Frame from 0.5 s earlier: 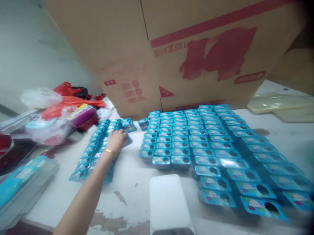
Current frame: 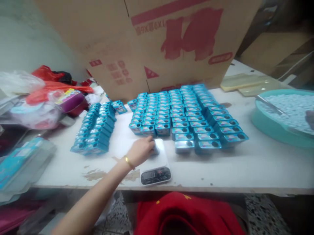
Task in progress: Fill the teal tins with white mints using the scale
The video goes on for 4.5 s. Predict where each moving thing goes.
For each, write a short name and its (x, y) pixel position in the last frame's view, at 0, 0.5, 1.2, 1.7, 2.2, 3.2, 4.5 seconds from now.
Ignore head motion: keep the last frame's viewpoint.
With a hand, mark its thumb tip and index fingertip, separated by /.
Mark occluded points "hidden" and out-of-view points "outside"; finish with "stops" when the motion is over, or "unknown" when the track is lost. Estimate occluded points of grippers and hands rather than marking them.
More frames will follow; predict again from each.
left hand: (153, 150)/(151, 149) (124, 161)/(121, 158) (125, 166)/(122, 163) (125, 166)/(122, 163) (125, 166)/(122, 163) (143, 151)/(145, 150) (146, 152)/(150, 144)

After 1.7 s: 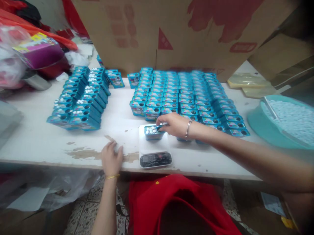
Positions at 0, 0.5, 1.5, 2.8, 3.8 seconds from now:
left hand: (122, 147)/(117, 143) (122, 147)/(118, 143) (152, 133)/(152, 132) (156, 135)/(160, 126) (188, 170)/(189, 171)
right hand: (161, 129)/(157, 128) (180, 146)/(179, 147) (189, 157)/(187, 159) (190, 160)/(187, 159) (187, 160)/(182, 158)

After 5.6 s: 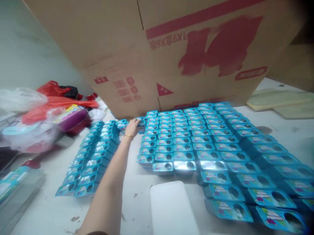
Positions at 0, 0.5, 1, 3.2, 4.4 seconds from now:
teal mint tin: (122, 127) (126, 129) (120, 157) (142, 210) (142, 210)
left hand: (140, 127)/(141, 121) (127, 130)/(127, 125) (124, 158)/(118, 158) outside (122, 227)/(123, 206)

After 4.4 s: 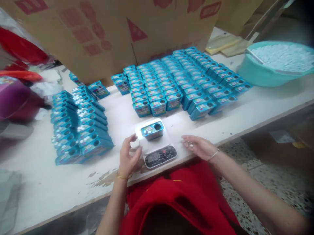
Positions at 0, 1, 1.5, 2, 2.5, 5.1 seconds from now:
teal mint tin: (152, 131) (152, 131) (152, 131) (152, 131) (154, 130) (124, 88)
left hand: (141, 147)/(136, 136) (139, 142)/(138, 135) (142, 141)/(140, 133) (147, 134)/(148, 132) (159, 134)/(156, 124) (128, 139)/(127, 135)
right hand: (185, 139)/(183, 138) (153, 125)/(149, 125) (175, 123)/(176, 121) (171, 125)/(176, 127) (178, 131)/(181, 136) unknown

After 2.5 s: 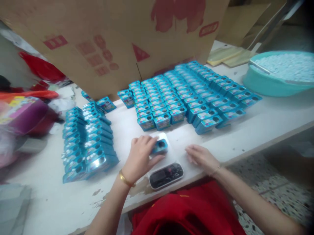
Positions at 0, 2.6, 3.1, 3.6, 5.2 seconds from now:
teal mint tin: (159, 147) (130, 103) stops
left hand: (164, 154)/(161, 142) (133, 159)/(132, 153) (135, 168)/(133, 164) (139, 174)/(138, 167) (128, 207)/(127, 201)

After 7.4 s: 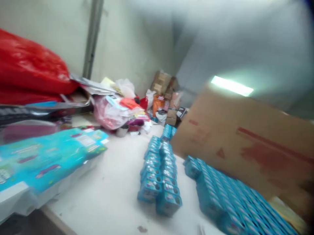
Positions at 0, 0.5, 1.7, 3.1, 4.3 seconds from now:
teal mint tin: outside outside outside outside (214, 176)
teal mint tin: (169, 204) (169, 204) (169, 204) (169, 204) (179, 195)

